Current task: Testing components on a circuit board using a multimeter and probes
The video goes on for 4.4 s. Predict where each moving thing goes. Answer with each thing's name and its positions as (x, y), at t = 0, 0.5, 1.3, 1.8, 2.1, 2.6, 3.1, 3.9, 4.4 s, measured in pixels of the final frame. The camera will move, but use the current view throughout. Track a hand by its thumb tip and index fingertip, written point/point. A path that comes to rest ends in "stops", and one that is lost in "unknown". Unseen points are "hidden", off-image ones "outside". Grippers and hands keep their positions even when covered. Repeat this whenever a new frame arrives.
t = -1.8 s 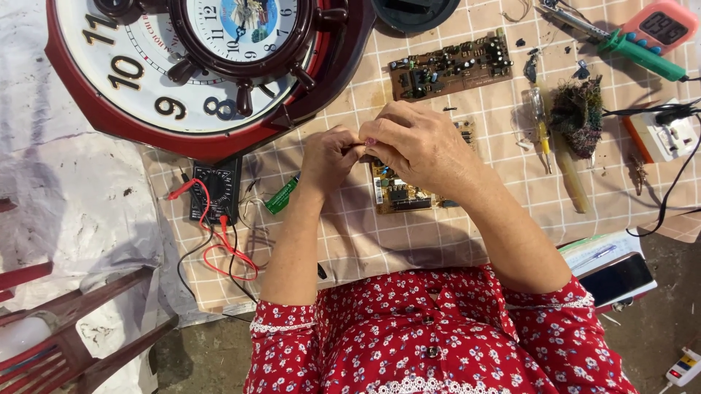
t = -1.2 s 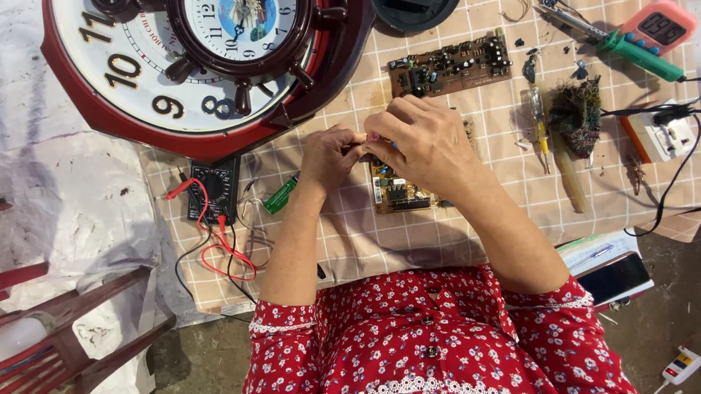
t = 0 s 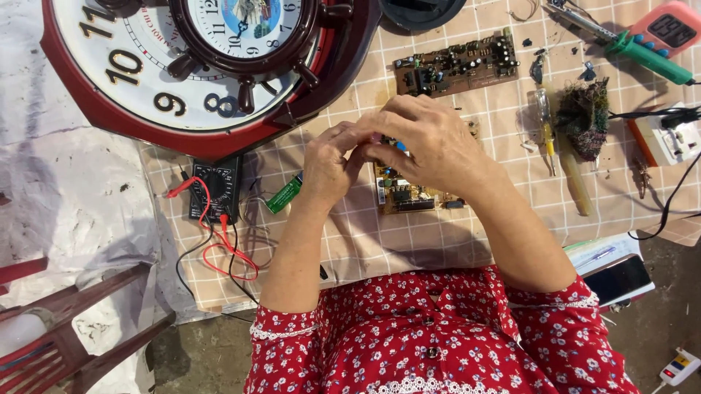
left hand: (377, 143)/(378, 137) (381, 145)/(379, 140) (376, 136)/(379, 113) (377, 136)/(375, 119) (387, 127)/(381, 106) (371, 126)/(360, 97) (384, 121)/(380, 101) (380, 125)/(372, 106) (390, 136)/(383, 129)
right hand: (365, 145)/(360, 130) (367, 140)/(357, 133) (508, 167)/(500, 161) (503, 182)/(495, 178) (502, 181)/(494, 181) (492, 186)/(489, 183) (496, 184)/(489, 180) stops

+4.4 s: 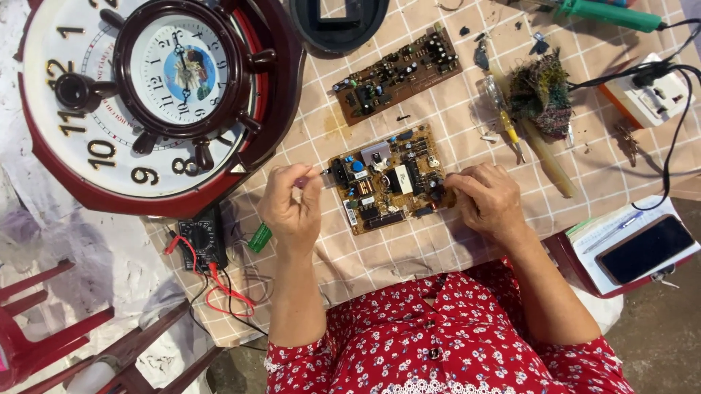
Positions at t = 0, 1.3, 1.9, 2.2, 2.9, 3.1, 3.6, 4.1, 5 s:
small screwdriver with clear and red handle: (307, 178) (304, 183) (296, 181) (305, 174) (305, 180) (301, 178) (313, 175) (305, 168) (322, 167)
left hand: (317, 175)/(312, 169) (317, 179)/(312, 177) (308, 176)/(299, 170) (305, 169)/(305, 163) (306, 178)/(302, 163) (297, 179)/(283, 157) (314, 176)/(309, 164) (298, 172)/(301, 155) (335, 171)/(330, 174)

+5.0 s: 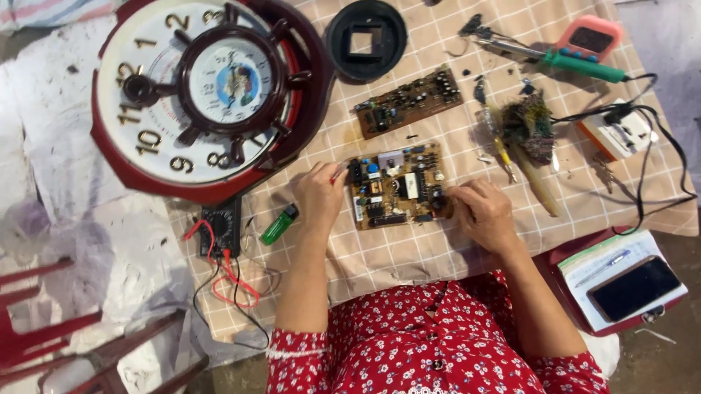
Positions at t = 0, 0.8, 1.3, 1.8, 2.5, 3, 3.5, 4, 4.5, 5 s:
red multimeter probe: (192, 230) (192, 230) (192, 230) (191, 248) (293, 255) (286, 248) (286, 248) (291, 247) (185, 295) outside
black multimeter probe: hidden hidden hidden hidden (276, 263) (287, 268) (287, 268) (287, 277) (320, 278) (362, 280)
left hand: (349, 173)/(345, 175) (307, 200)/(302, 181) (215, 247)/(199, 240) (215, 261)/(199, 240) (275, 276)/(273, 273) (216, 231)/(205, 227) (212, 226)/(210, 218) (296, 271)/(298, 251) (188, 310)/(186, 294) outside/(297, 384)
right hand: (455, 195)/(449, 194) (453, 192)/(443, 187) (468, 207)/(456, 193) (506, 218)/(499, 204) (348, 289)/(333, 286) (360, 262)/(349, 256) (351, 265)/(338, 260) (360, 267)/(343, 262) (375, 271)/(363, 267) (359, 315)/(341, 296)

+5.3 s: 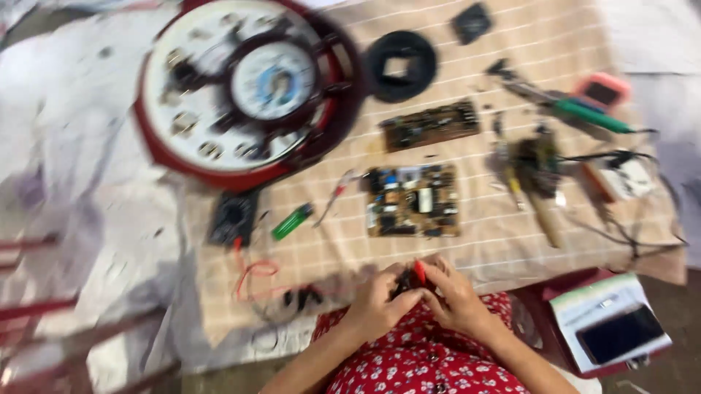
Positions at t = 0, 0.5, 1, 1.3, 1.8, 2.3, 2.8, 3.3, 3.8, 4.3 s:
red multimeter probe: (419, 274) (512, 215) (517, 199) (494, 201) (484, 194) (471, 190) stops
black multimeter probe: (403, 282) (342, 199) (340, 209) (338, 206) (346, 183) (360, 177) stops
left hand: (420, 287)/(430, 268) (341, 222)/(340, 187) (330, 226)/(349, 207) (336, 208)/(342, 199) (343, 184)/(348, 184) (353, 180)/(359, 184) stops
right hand: (419, 288)/(413, 261) (501, 236)/(498, 233) (493, 217)/(501, 215) (512, 219)/(491, 213) (508, 200)/(496, 199) (488, 194)/(479, 196) stops

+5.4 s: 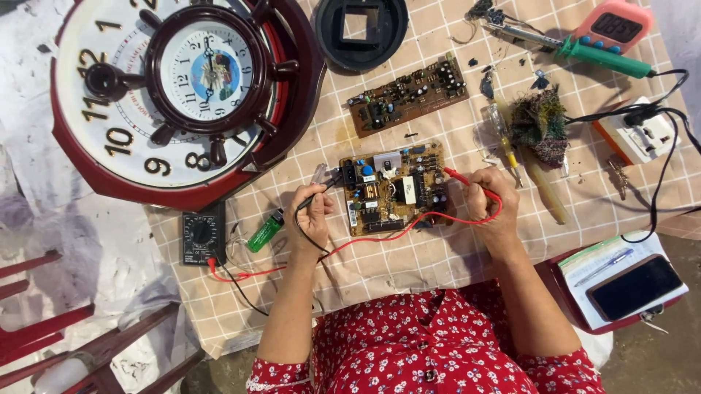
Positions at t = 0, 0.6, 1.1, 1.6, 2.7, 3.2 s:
black multimeter probe: (318, 192) (329, 200) stops
left hand: (317, 192)/(326, 190) (317, 208)/(327, 204) (321, 205)/(329, 203) stops
right hand: (475, 178)/(472, 183) (490, 187)/(480, 189) (479, 183)/(473, 186) stops

